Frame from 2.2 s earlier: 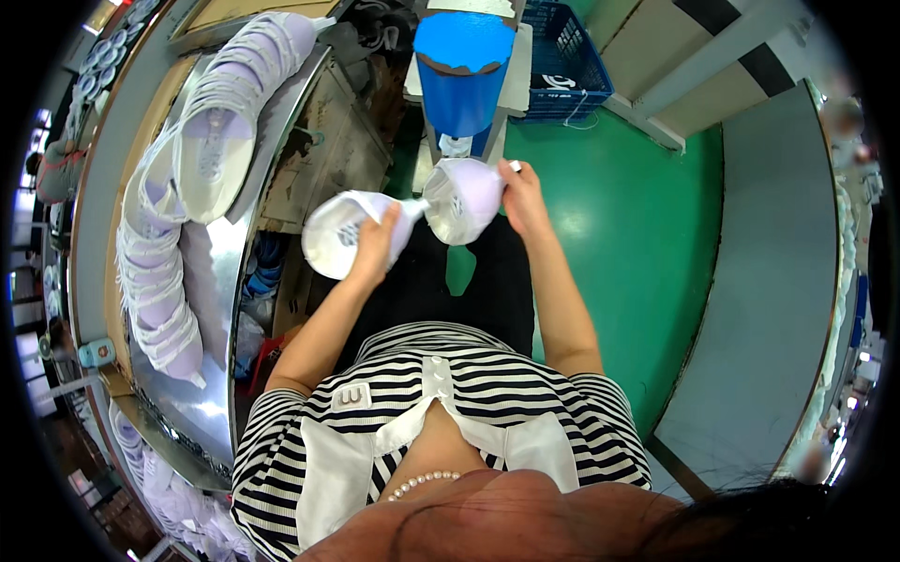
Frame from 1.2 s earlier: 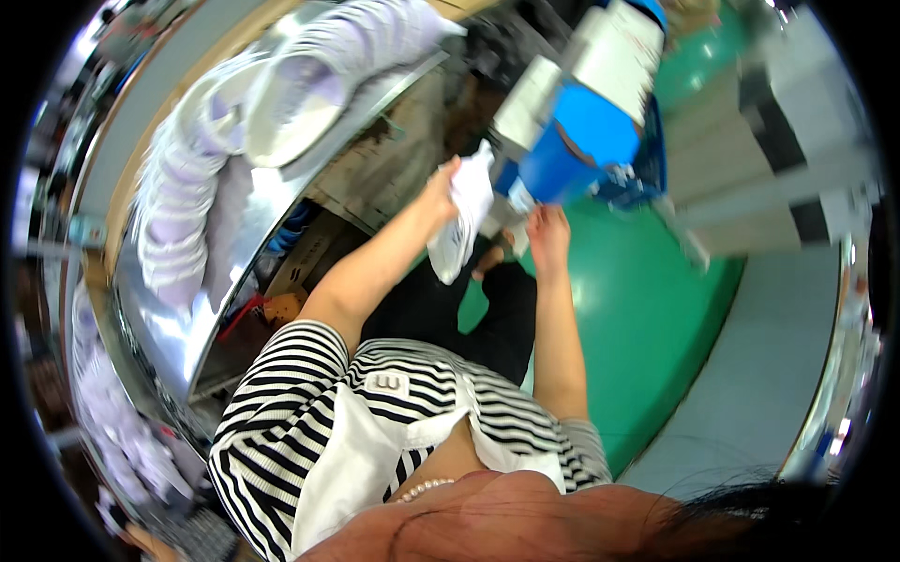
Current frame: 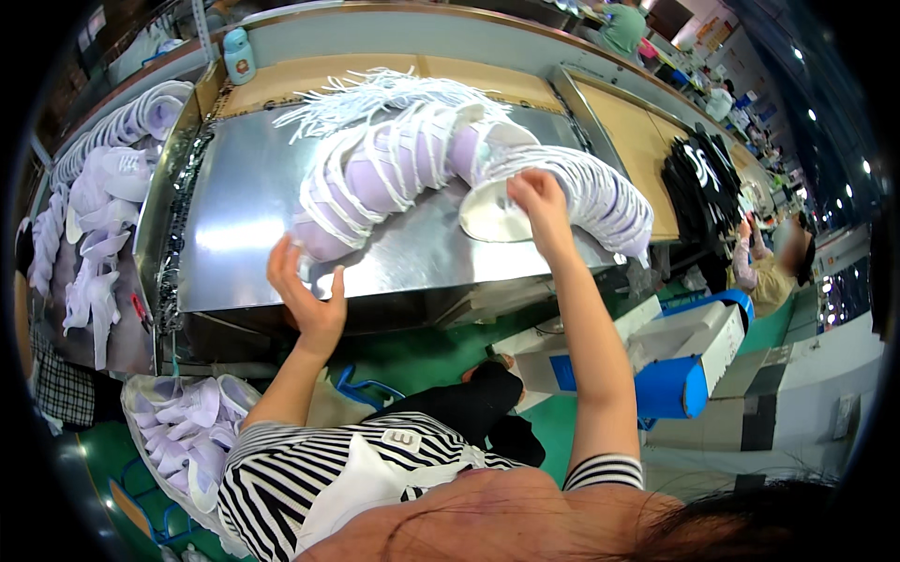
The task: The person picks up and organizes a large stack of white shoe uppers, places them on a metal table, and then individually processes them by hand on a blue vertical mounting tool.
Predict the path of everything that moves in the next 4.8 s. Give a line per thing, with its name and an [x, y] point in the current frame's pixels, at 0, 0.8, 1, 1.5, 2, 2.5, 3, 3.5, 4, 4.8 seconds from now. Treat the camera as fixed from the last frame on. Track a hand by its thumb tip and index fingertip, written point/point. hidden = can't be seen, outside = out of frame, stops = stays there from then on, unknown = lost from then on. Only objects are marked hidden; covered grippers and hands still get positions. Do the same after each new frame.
large stack of white shoe uppers: [398, 166] [395, 159] [381, 147] [607, 318] [514, 473] [506, 448] stops
pair of nested white shoe uppers: hidden hidden hidden hidden hidden hidden hidden [575, 455] [549, 372] [561, 367]
left hand: [345, 271]/[306, 243] [332, 256]/[299, 217] [293, 265]/[263, 225] [517, 277]/[541, 200] [547, 405]/[542, 434] [527, 408]/[525, 401] [530, 420]/[532, 431] [601, 426]/[602, 421] [577, 375]/[579, 373] [580, 375]/[575, 379]
right hand: [519, 184]/[523, 178] [404, 153]/[411, 146] [410, 139]/[414, 130] [637, 381]/[621, 346] [527, 456]/[514, 446] [508, 441]/[515, 435] [520, 461]/[532, 449] [605, 471]/[614, 469] [558, 395]/[602, 396] [578, 390]/[585, 388]

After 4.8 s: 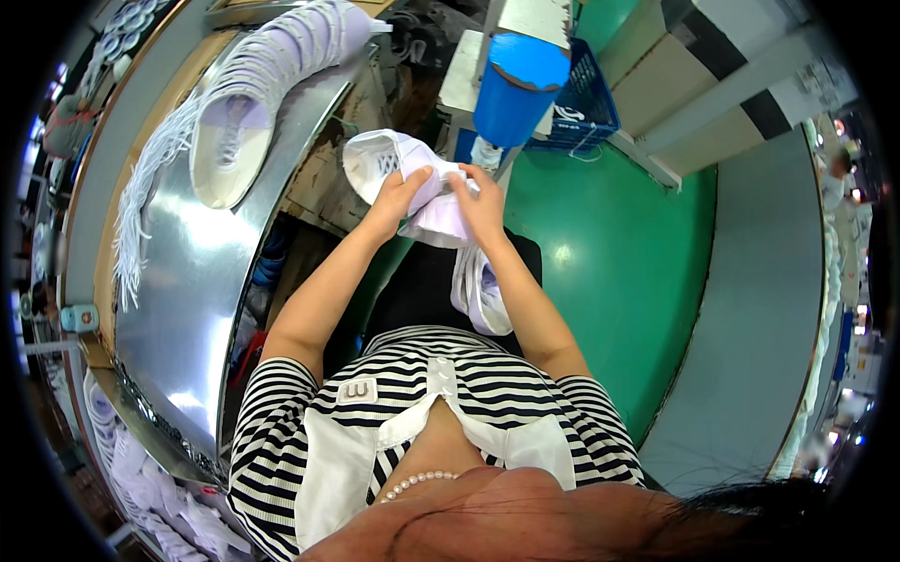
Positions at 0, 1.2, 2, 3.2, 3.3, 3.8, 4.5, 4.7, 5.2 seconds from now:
pair of nested white shoe uppers: [408, 183] [436, 181] [395, 215] [429, 181] [386, 197] [207, 168] [219, 191] stops
small bunch of white shoe uppers: hidden hidden hidden hidden hidden hidden [519, 205] [449, 210] [446, 221]
left hand: [427, 171]/[437, 174] [469, 140]/[465, 145] [444, 201]/[446, 189] [426, 140]/[436, 139] [389, 169]/[396, 163] [239, 108]/[222, 115] [492, 283]/[514, 256] [494, 188]/[507, 180] [407, 180]/[424, 184]
right hand: [447, 180]/[459, 170] [527, 160]/[519, 160] [472, 170]/[461, 179] [512, 166]/[507, 171] [502, 225]/[503, 214] [492, 266]/[499, 238] [557, 194]/[588, 168] [498, 218]/[550, 175] [510, 188]/[510, 188]

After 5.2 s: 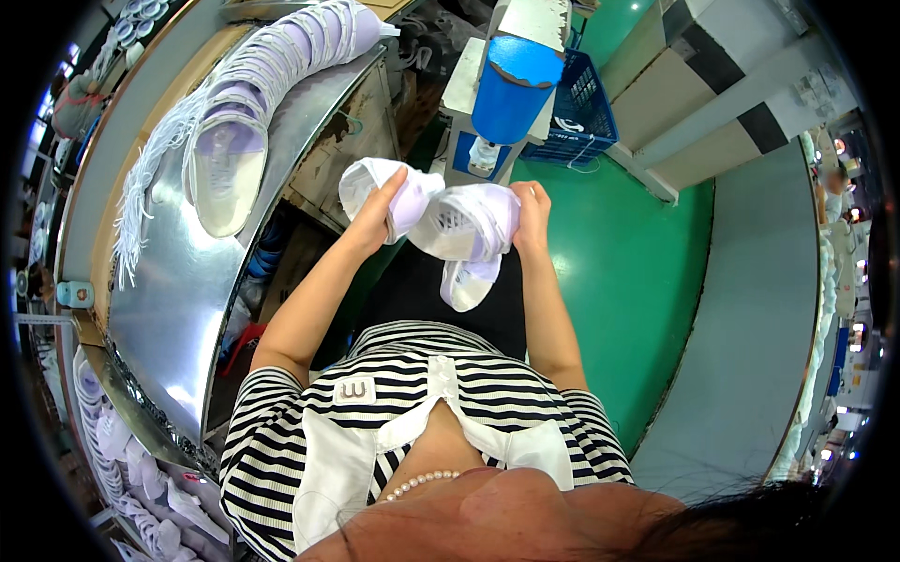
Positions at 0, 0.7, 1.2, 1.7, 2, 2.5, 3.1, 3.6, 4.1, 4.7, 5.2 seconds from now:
small bunch of white shoe uppers: [443, 214] [457, 192] [481, 216] [431, 196] [430, 166] [452, 178] [432, 194] [404, 167] [415, 143] [383, 205] [188, 216]
left hand: [407, 170]/[423, 177] [466, 141]/[472, 146] [412, 146]/[423, 149] [444, 188]/[442, 176] [456, 158]/[455, 149] [463, 148]/[463, 143] [412, 172]/[408, 167] [452, 166]/[443, 157] [458, 142]/[453, 136] [374, 182]/[373, 175] [208, 154]/[181, 166]
right hand: [506, 186]/[506, 186] [492, 158]/[492, 165] [550, 184]/[539, 189] [509, 179]/[505, 176] [469, 168]/[479, 168] [491, 157]/[492, 163] [534, 176]/[526, 180] [474, 170]/[481, 168] [489, 154]/[492, 158] [477, 242]/[484, 228] [514, 231]/[524, 224]

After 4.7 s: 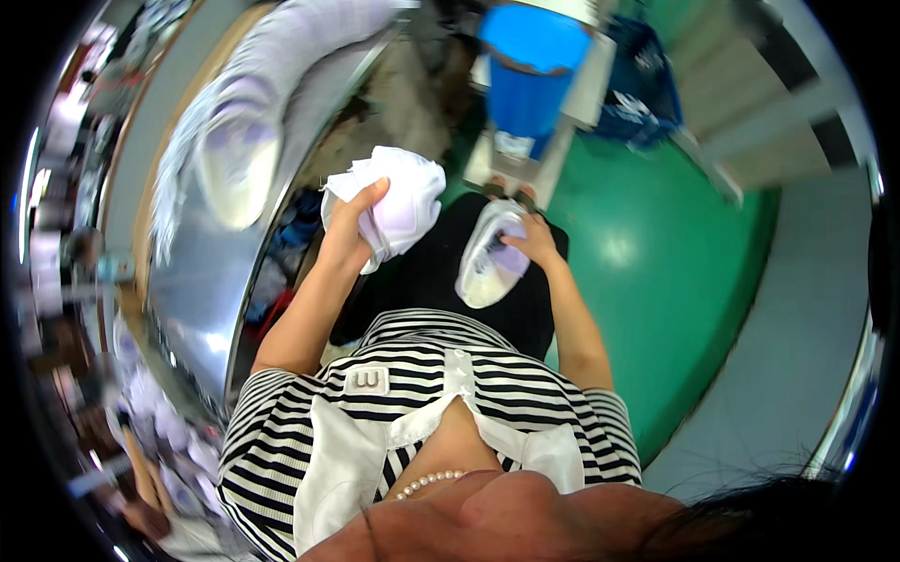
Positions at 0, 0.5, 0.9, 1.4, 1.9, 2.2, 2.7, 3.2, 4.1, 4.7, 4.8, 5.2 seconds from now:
large stack of white shoe uppers: [494, 254] [494, 254] [494, 254] [494, 254] [494, 254] [494, 254] [498, 250] [511, 248] [521, 245] [503, 199] [500, 199] [538, 204]
small bunch of white shoe uppers: [385, 205] [210, 205] [215, 199] [216, 216] [216, 216] [216, 216] [216, 216] hidden hidden hidden hidden hidden
white and lavender shoe upper: hidden [504, 260] [478, 256] [432, 209] [467, 137] [483, 166] [238, 277] [197, 238] stops
left hand: [375, 180]/[382, 167] [225, 145]/[202, 157] [245, 156]/[228, 155] [459, 202]/[468, 194] [492, 120]/[499, 122] [481, 119]/[496, 123] [234, 236]/[244, 223] [228, 186]/[214, 185] [465, 187]/[484, 188] [497, 139]/[504, 136] [497, 133]/[507, 133] [443, 150]/[455, 149]
right hand: [513, 230]/[522, 215] [550, 226]/[562, 218] [531, 227]/[545, 207] [505, 173]/[507, 171] [527, 143]/[528, 147] [542, 151]/[540, 149] [516, 224]/[523, 194] [570, 215]/[600, 199] [573, 200]/[578, 198] [529, 148]/[528, 155] [531, 146]/[530, 152] [608, 162]/[598, 170]

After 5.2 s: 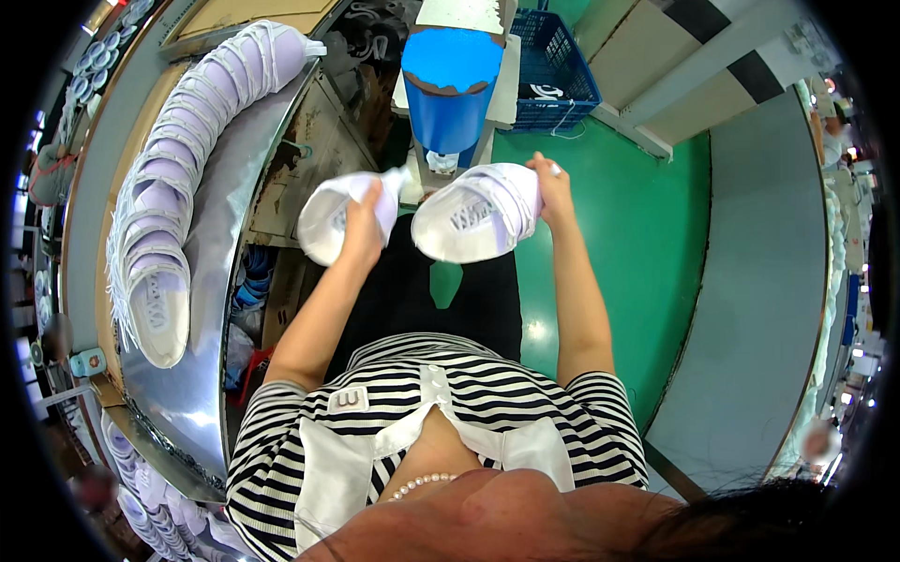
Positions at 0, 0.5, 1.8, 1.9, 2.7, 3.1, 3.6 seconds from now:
large stack of white shoe uppers: [478, 212] [378, 220] [383, 245] [373, 246] [365, 175] [400, 206] [306, 274]
left hand: [377, 181]/[388, 178] [420, 201]/[418, 190] [418, 231]/[413, 215] [416, 229]/[410, 210] [421, 158]/[417, 149] [421, 163]/[428, 161] [329, 257]/[320, 236]
right hand: [535, 156]/[527, 166] [494, 181]/[498, 172] [452, 196]/[450, 198] [445, 192]/[441, 194] [463, 153]/[463, 154] [486, 159]/[481, 162] [414, 186]/[406, 165]

